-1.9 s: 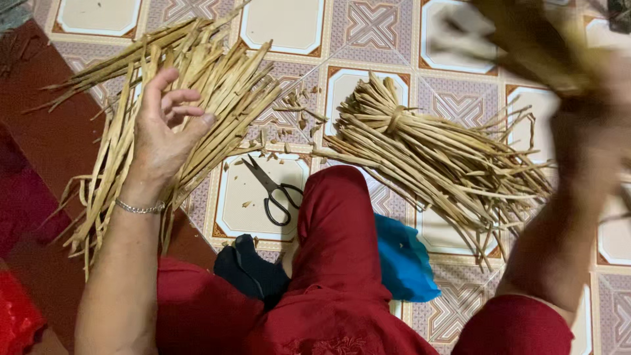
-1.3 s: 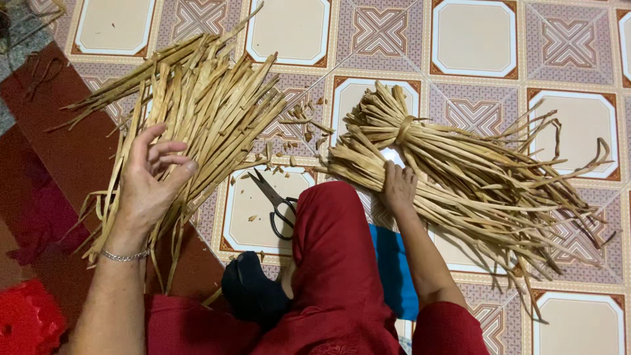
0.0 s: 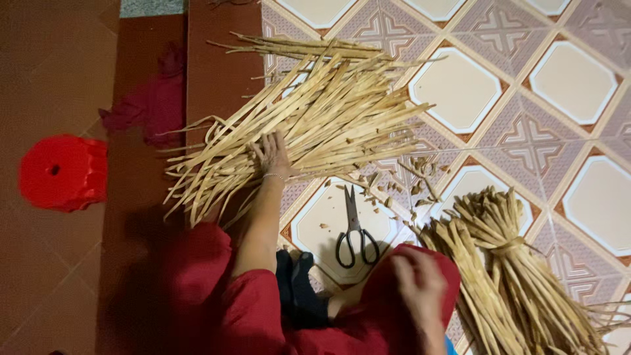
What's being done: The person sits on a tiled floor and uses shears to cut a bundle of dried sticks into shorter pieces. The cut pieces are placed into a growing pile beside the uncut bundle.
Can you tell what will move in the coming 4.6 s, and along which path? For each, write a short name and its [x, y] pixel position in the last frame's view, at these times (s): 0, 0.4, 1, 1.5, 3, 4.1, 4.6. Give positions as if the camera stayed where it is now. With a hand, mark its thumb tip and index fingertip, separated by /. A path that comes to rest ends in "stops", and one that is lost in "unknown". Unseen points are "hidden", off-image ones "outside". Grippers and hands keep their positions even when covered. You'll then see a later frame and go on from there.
black metal shears: [354, 230] [353, 221] [346, 221] [344, 223] [419, 223] [362, 242] [361, 239]
handful of long dried stalks: [315, 153] [311, 152] [302, 197] [321, 252] stops
long flat dried stalk: hidden hidden hidden hidden [350, 235] [317, 235] [319, 258]
left hand: [300, 174]/[277, 130] [294, 169]/[288, 157] [267, 191]/[274, 182] [269, 229]/[263, 220] [341, 245]/[343, 234] [347, 196]/[348, 198] [352, 204]/[353, 202]
right hand: [401, 262]/[407, 254] [347, 236]/[359, 224] [342, 233]/[358, 225] [339, 240]/[353, 224] [389, 227]/[408, 210] [364, 245]/[361, 229] [356, 248]/[363, 230]

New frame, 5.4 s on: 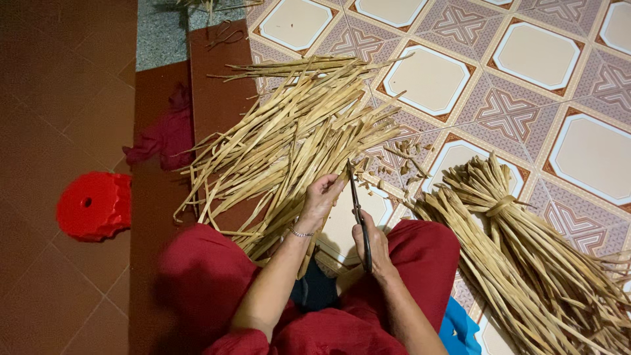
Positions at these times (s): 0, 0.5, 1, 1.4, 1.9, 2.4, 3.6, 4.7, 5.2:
long flat dried stalk: [314, 237] [318, 237] [318, 236] [316, 236] [321, 227] [334, 231] [338, 212] [291, 224] [304, 237]
left hand: [342, 183]/[342, 179] [342, 180]/[345, 184] [343, 180]/[345, 184] [345, 184]/[346, 189] [341, 177]/[343, 172] [348, 191]/[351, 184] [320, 175]/[327, 177] outside/[9, 205] [9, 202]/[17, 203]
right hand: [356, 225]/[361, 210] [356, 226]/[360, 211] [355, 223]/[355, 216] [360, 221]/[355, 213] [355, 209]/[369, 207] [364, 190]/[362, 182] [381, 185]/[375, 185] [602, 246]/[597, 249] unknown

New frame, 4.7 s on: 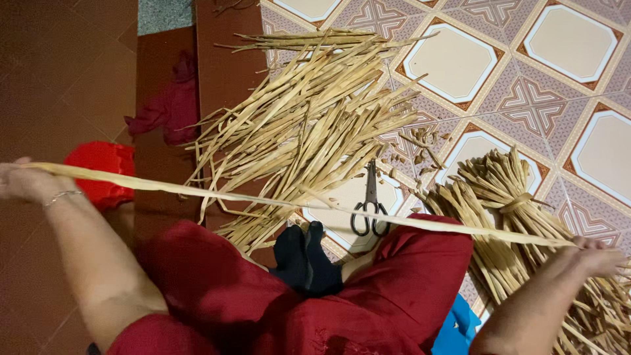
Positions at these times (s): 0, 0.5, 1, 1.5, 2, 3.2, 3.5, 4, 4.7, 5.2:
black metal shears: [371, 202] [371, 202] [371, 202] [371, 202] [371, 202] [372, 199] [371, 196] [384, 189] [381, 193] [362, 201]
long flat dried stalk: [301, 205] [312, 216] [153, 118] [347, 161] [198, 149] hidden hidden hidden hidden hidden
small bunch of split stalk strips: hidden hidden hidden hidden hidden [314, 175] [319, 173] [326, 172] [331, 172] [326, 170]
left hand: [6, 174]/[17, 167] [16, 164]/[24, 165] [115, 101]/[111, 113] [349, 164]/[355, 157] [160, 90]/[145, 86] [334, 171]/[333, 176] [336, 174]/[335, 173] [339, 173]/[337, 177] [345, 177]/[343, 176] [343, 166]/[342, 168]

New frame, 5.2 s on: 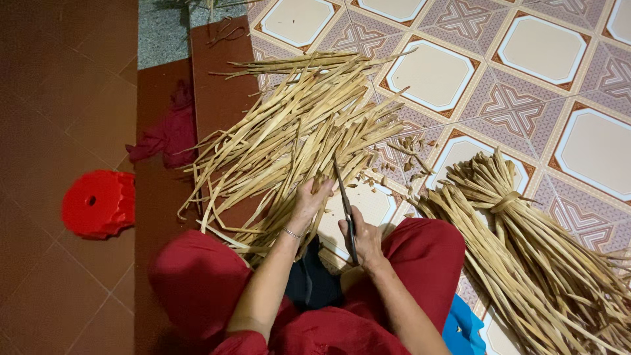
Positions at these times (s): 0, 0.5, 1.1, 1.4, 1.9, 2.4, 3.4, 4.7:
black metal shears: [347, 212] [385, 199] [384, 198] [398, 193] [400, 191] [402, 190] [394, 190] [439, 198]
small bunch of split stalk strips: [315, 187] [277, 161] [314, 193] [336, 193] [340, 200] [347, 198] [356, 201] [321, 221]
left hand: [331, 182]/[331, 185] [285, 153]/[288, 162] [332, 194]/[336, 189] [343, 204]/[340, 192] [354, 204]/[349, 211] [361, 209]/[355, 203] [372, 205]/[365, 201] [333, 179]/[330, 179]
right hand: [342, 222]/[352, 207] [372, 205]/[376, 203] [378, 202]/[377, 213] [379, 199]/[390, 192] [376, 202]/[386, 184] [379, 200]/[389, 184] [371, 205]/[379, 188] [418, 199]/[427, 186]

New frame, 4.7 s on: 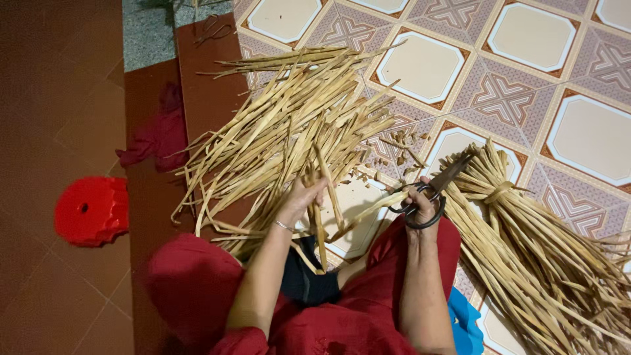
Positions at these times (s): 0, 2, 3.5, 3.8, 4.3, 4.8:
black metal shears: [434, 189] [573, 188] [414, 182] [413, 185] [405, 180] [397, 182]
small bunch of split stalk strips: [317, 217] [106, 221] [204, 181] [256, 209] [287, 213] [300, 215]
left hand: [327, 174]/[325, 174] [119, 127]/[125, 121] [301, 167]/[294, 169] [319, 193]/[320, 192] [334, 207]/[336, 205] [353, 199]/[350, 205]
right hand: [414, 191]/[422, 178] [566, 163]/[585, 149] [397, 185]/[403, 181] [397, 187]/[401, 184] [389, 180]/[398, 176] [377, 187]/[390, 174]

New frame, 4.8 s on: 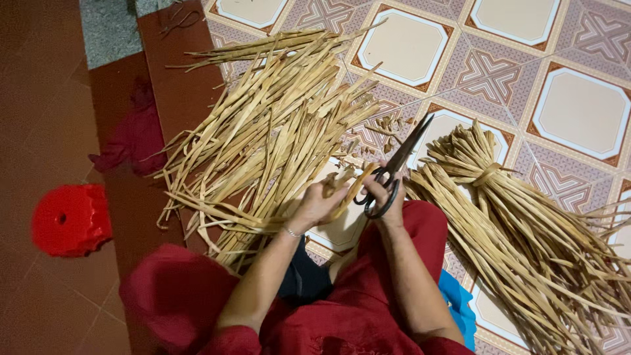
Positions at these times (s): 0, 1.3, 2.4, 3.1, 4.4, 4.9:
black metal shears: [388, 174] [351, 204] [351, 198] [376, 192] [368, 176] [349, 198]
small bunch of split stalk strips: [291, 212] [303, 190] [318, 192] [193, 186] [281, 234] [303, 200]
left hand: [345, 193]/[342, 199] [328, 179]/[324, 173] [337, 185]/[333, 185] [238, 144]/[236, 131] [340, 215]/[335, 214] [325, 176]/[297, 174]
right hand: [368, 180]/[381, 165] [341, 213]/[354, 191] [346, 210]/[353, 195] [376, 189]/[366, 195] [349, 191]/[357, 171] [338, 216]/[339, 197]

